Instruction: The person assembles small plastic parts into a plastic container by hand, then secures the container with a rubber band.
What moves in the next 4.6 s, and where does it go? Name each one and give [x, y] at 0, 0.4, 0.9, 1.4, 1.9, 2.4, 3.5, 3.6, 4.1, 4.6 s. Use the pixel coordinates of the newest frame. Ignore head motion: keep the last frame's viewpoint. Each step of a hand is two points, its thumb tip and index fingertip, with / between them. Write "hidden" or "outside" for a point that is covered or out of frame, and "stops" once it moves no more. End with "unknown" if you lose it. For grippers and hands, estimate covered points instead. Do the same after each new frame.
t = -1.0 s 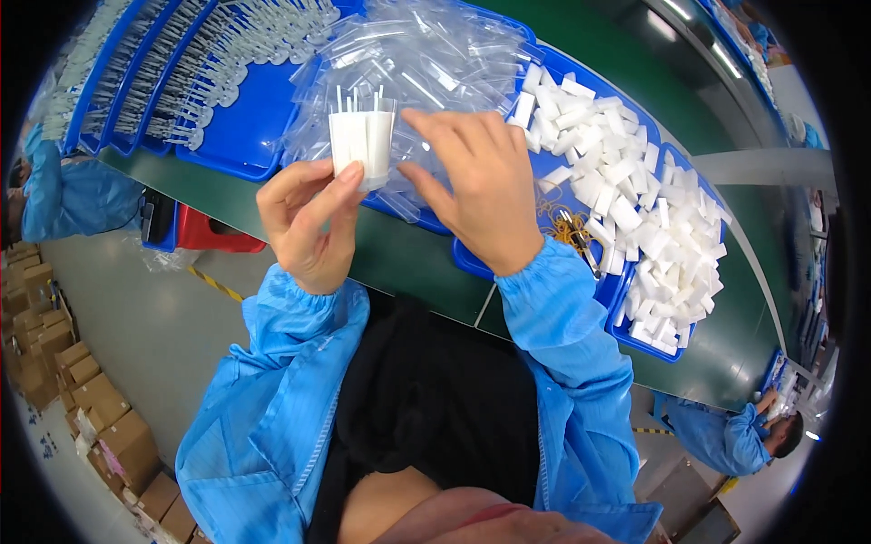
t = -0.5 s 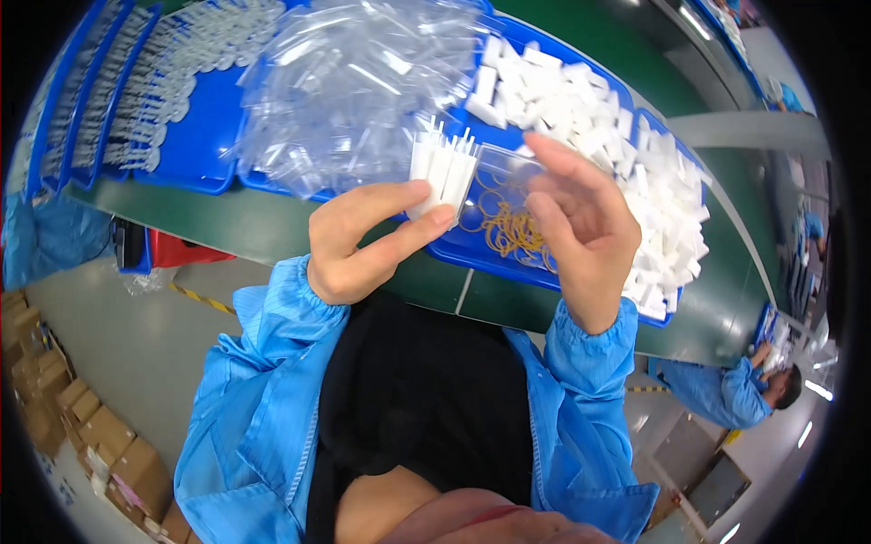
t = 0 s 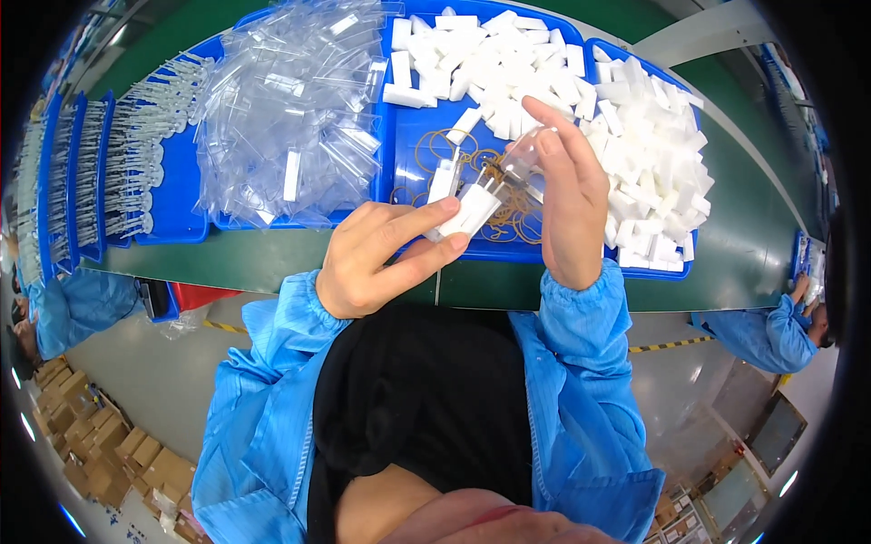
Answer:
holder filled with white wedge pieces: [470, 214] [466, 207] [461, 206] [468, 219] [462, 219] [465, 227] [400, 206] [409, 195] [436, 194] [311, 157]
clear plastic sleeve container: [525, 158] [500, 166] [498, 168] [493, 188] [472, 214] [471, 219] [400, 206] [409, 196] [436, 194] [311, 157]
left hand: [430, 247]/[459, 234] [435, 244]/[458, 228] [430, 240]/[454, 223] [432, 247]/[452, 235] [430, 235]/[427, 224] [476, 271]/[449, 154] [454, 213]/[426, 178] [459, 208]/[435, 179] [475, 227]/[471, 210] [361, 152]/[350, 139]
right hand: [550, 135]/[528, 104] [523, 151]/[509, 120] [520, 156]/[510, 132] [503, 174]/[496, 156] [481, 211]/[484, 188] [491, 234]/[497, 203] [465, 175]/[475, 176] [521, 177]/[512, 196] [437, 261]/[443, 136] [705, 192]/[679, 157]

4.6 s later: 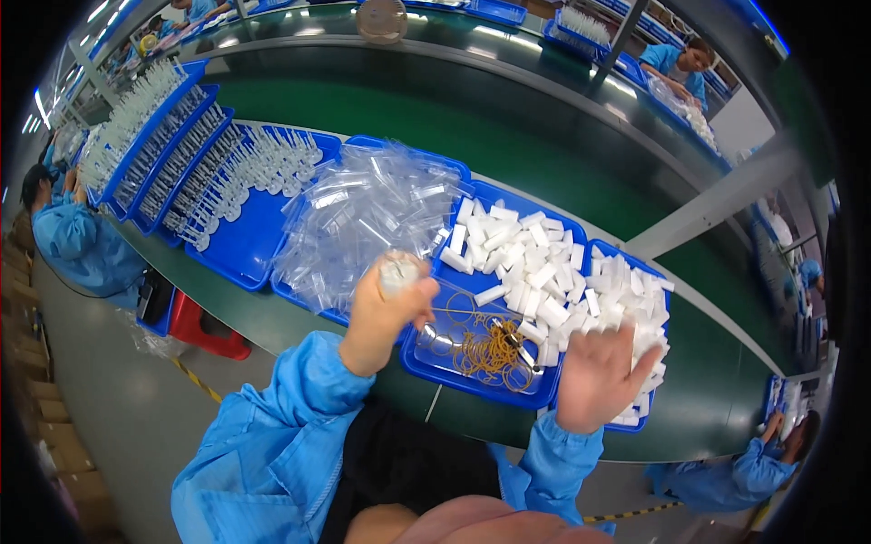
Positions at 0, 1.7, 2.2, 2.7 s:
holder filled with white wedge pieces: [399, 275] [474, 356] [486, 344] [470, 335]
clear plastic sleeve container: [399, 275] [474, 356] [487, 347] [470, 339]
left hand: [433, 286]/[426, 274] [478, 318]/[499, 287] [471, 310]/[483, 300] [480, 369]/[478, 304]
right hand: [645, 344]/[625, 321] [465, 357]/[477, 333] [456, 351]/[477, 315] [457, 376]/[478, 321]

